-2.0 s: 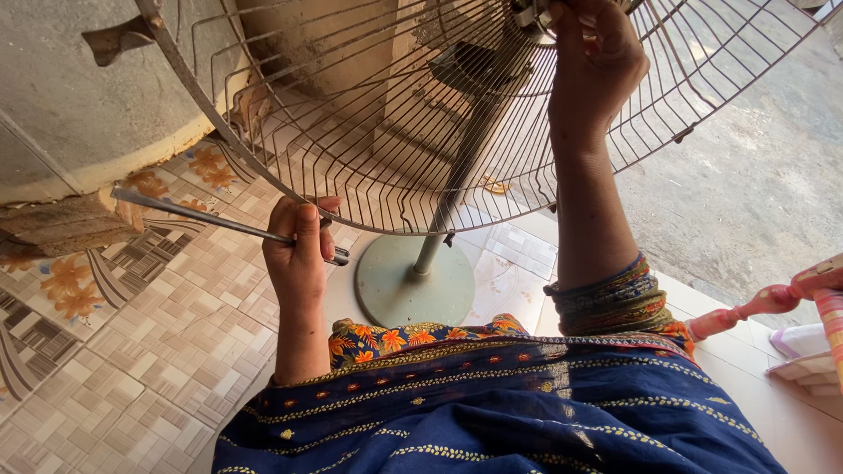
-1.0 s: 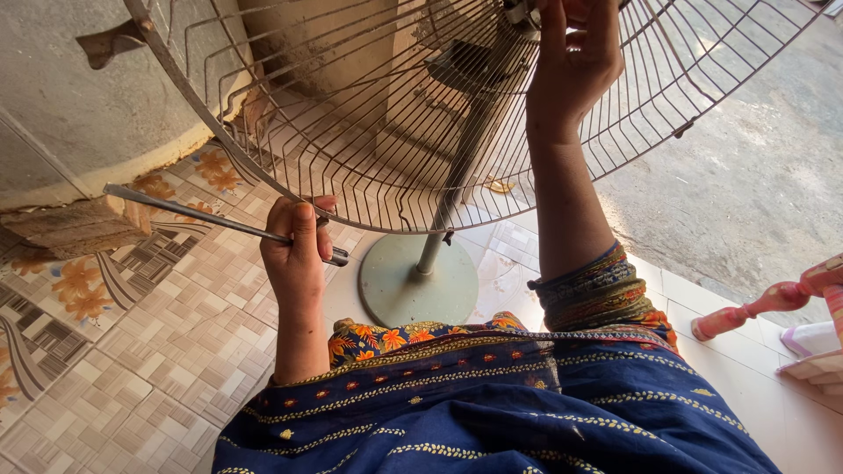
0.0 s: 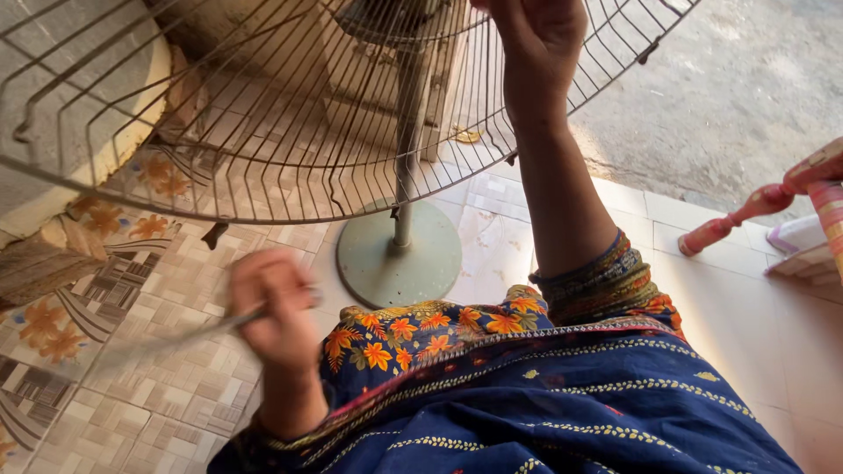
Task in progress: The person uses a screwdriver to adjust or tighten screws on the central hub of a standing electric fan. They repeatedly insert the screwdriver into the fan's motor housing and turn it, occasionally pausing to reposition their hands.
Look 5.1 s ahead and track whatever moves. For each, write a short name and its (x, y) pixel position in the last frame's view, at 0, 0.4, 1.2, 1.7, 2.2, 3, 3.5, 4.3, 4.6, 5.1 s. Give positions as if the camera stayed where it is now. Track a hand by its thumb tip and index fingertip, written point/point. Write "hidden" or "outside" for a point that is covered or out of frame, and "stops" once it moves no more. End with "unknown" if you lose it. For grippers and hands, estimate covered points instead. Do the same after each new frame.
long screwdriver with black handle: (217, 328) (460, 110) outside outside outside outside (603, 242) (293, 121) (317, 117) (266, 140)
small dark metal screw: hidden (581, 84) hidden hidden outside outside hidden hidden hidden hidden
small dark metal screw: hidden hidden hidden hidden hidden outside (833, 368) outside outside outside
left hand: (269, 267)/(285, 259) (518, 137)/(530, 129) outside outside outside outside (638, 293)/(652, 291) (359, 125)/(367, 97) (350, 112)/(354, 85) (325, 142)/(325, 121)
right hand: outside (576, 96)/(606, 71) outside outside outside outside (819, 370)/outside outside outside outside

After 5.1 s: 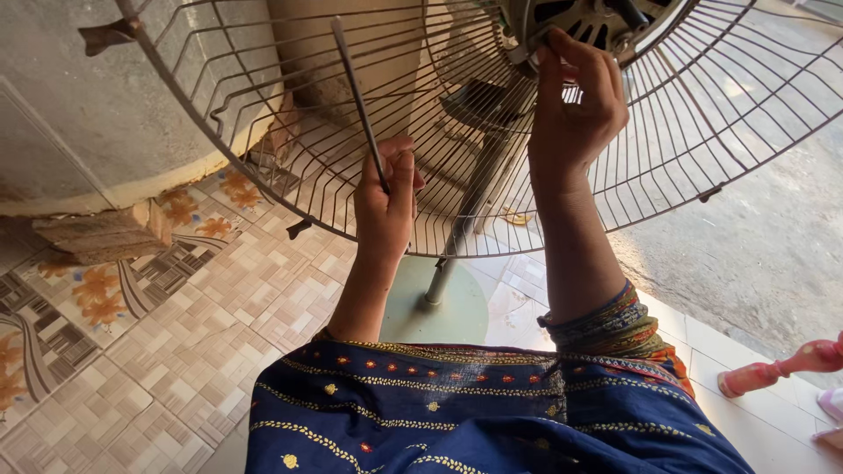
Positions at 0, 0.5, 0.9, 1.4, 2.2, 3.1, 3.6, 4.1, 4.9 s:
long screwdriver with black handle: (371, 145) (405, 162) (421, 184) (416, 178) (433, 193) (475, 210) (480, 195) (486, 188) (480, 183)
left hand: (412, 157)/(417, 144) (436, 188)/(447, 180) (449, 209)/(460, 203) (448, 207)/(460, 203) (454, 213)/(468, 212) (493, 186)/(488, 147) (508, 174)/(497, 132) (505, 179)/(504, 131) (506, 161)/(511, 116)
right hand: (549, 43)/(553, 36) (545, 45)/(556, 39) (530, 38)/(539, 36) (533, 34)/(538, 36) (538, 39)/(545, 43) (541, 43)/(562, 31) stops

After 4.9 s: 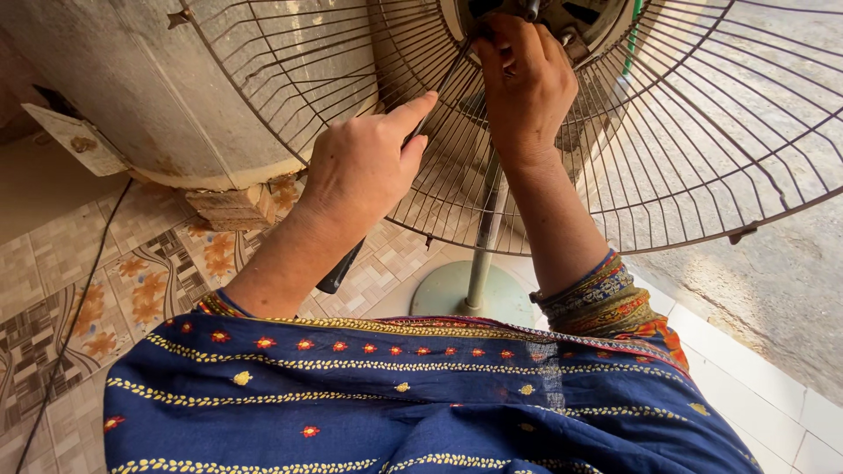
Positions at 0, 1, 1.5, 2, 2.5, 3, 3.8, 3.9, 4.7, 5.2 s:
long screwdriver with black handle: (398, 158) (378, 102) (336, 124) (239, 128) (226, 140) (224, 145) (226, 148) (226, 148) (226, 148) (219, 148)
round wire fan guard: (507, 112) (507, 112) (507, 112) (504, 117) (493, 119) (490, 120) (488, 122) (486, 122) (484, 124) (476, 116)
left hand: (425, 140)/(430, 96) (391, 99)/(367, 50) (336, 142)/(326, 128) (242, 107)/(251, 95) (253, 121)/(253, 112) (263, 135)/(262, 126) (265, 136)/(263, 128) (264, 137)/(263, 131) (267, 140)/(263, 129) (262, 144)/(264, 138)
right hand: (481, 32)/(494, 23) (500, 44)/(499, 36) (502, 46)/(502, 38) (496, 42)/(499, 37) (499, 40)/(502, 34) (509, 37)/(513, 42) (518, 38)/(518, 39) (516, 40)/(519, 39) (527, 41)/(531, 66) (527, 31)/(528, 61)

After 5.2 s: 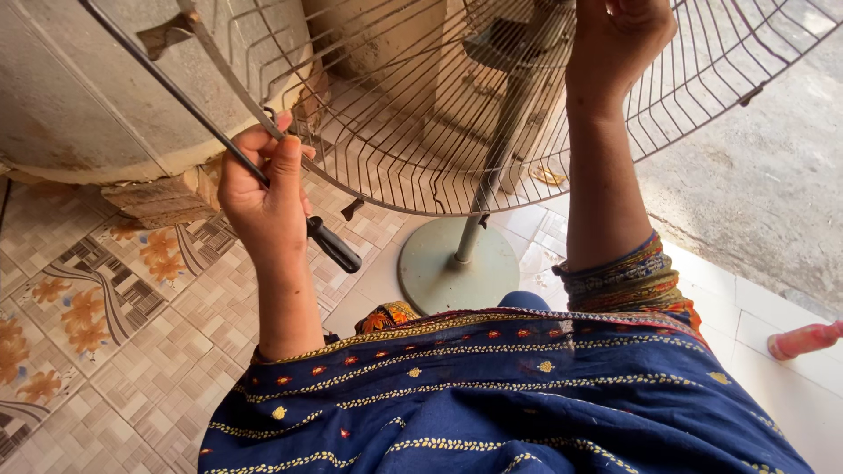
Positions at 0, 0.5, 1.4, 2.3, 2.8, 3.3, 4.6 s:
long screwdriver with black handle: (234, 149) (241, 147) (230, 153) (261, 174) (479, 135) (497, 119) (540, 86)
round wire fan guard: (498, 76) (500, 77) (500, 74) (559, 50) stops
left hand: (292, 137)/(286, 129) (301, 141)/(295, 133) (297, 143)/(289, 134) (264, 146)/(272, 135) (495, 128)/(502, 107) (530, 84)/(531, 74) (593, 70)/(570, 53)
right hand: outside/(586, 7) outside outside/(599, 18) outside outside outside outside

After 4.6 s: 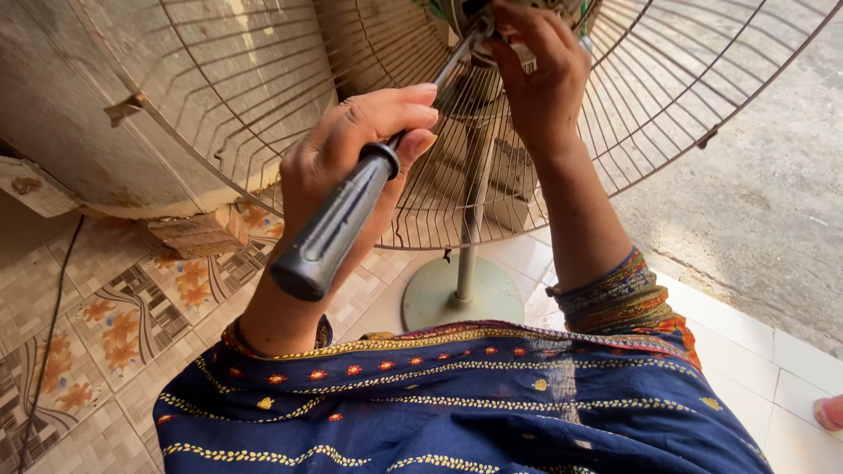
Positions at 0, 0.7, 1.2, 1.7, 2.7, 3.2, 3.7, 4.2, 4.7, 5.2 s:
long screwdriver with black handle: (386, 151) (391, 174) (393, 178) (381, 180) (380, 143) (394, 171) (430, 150) (397, 140) (400, 154) (406, 179)
small dark metal screw: (485, 28) (477, 30) (478, 30) (477, 29) (477, 30) (477, 29) (482, 33) (478, 34) (476, 33) (466, 29)
left hand: (435, 135)/(411, 121) (426, 145)/(413, 130) (430, 153)/(417, 134) (422, 152)/(410, 132) (425, 119)/(410, 103) (438, 139)/(418, 122) (465, 126)/(458, 98) (440, 117)/(434, 100) (437, 130)/(443, 109) (444, 258)/(378, 189)
right hand: (488, 33)/(497, 2) (484, 37)/(488, 11) (482, 37)/(487, 16) (481, 36)/(489, 15) (483, 34)/(488, 17) (483, 35)/(489, 14) (487, 34)/(488, 18) (482, 34)/(483, 16) (483, 32)/(478, 11) (474, 22)/(467, 11)

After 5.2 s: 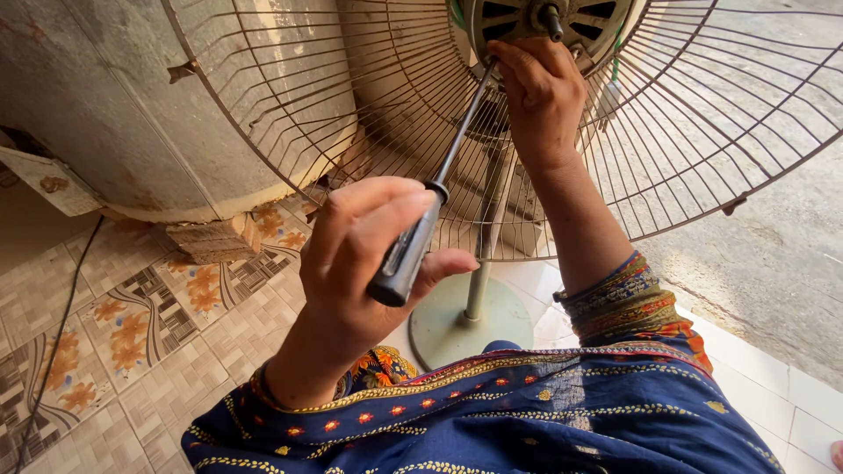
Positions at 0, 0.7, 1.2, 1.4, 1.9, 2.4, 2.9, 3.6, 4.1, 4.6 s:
long screwdriver with black handle: (437, 187) (420, 171) (418, 160) (409, 156) (414, 154) (440, 170) (411, 162) (402, 143) (391, 142) (439, 195)
small dark metal screw: (493, 58) (506, 55) (506, 53) (513, 50) (513, 51) (513, 62) (514, 54) (518, 57) (511, 61) (510, 58)
left hand: (467, 262)/(412, 194) (424, 218)/(392, 205) (428, 219)/(372, 179) (405, 186)/(362, 175) (408, 188)/(387, 171) (455, 247)/(433, 190) (402, 198)/(390, 170) (376, 168)/(373, 150) (361, 168)/(361, 147) (419, 261)/(433, 223)
right hand: (501, 52)/(495, 42) (506, 63)/(508, 36) (513, 53)/(514, 44) (513, 59)/(519, 37) (516, 62)/(520, 40) (522, 56)/(524, 45) (519, 58)/(524, 44) (521, 58)/(526, 41) (516, 61)/(519, 49) (519, 57)/(518, 43)

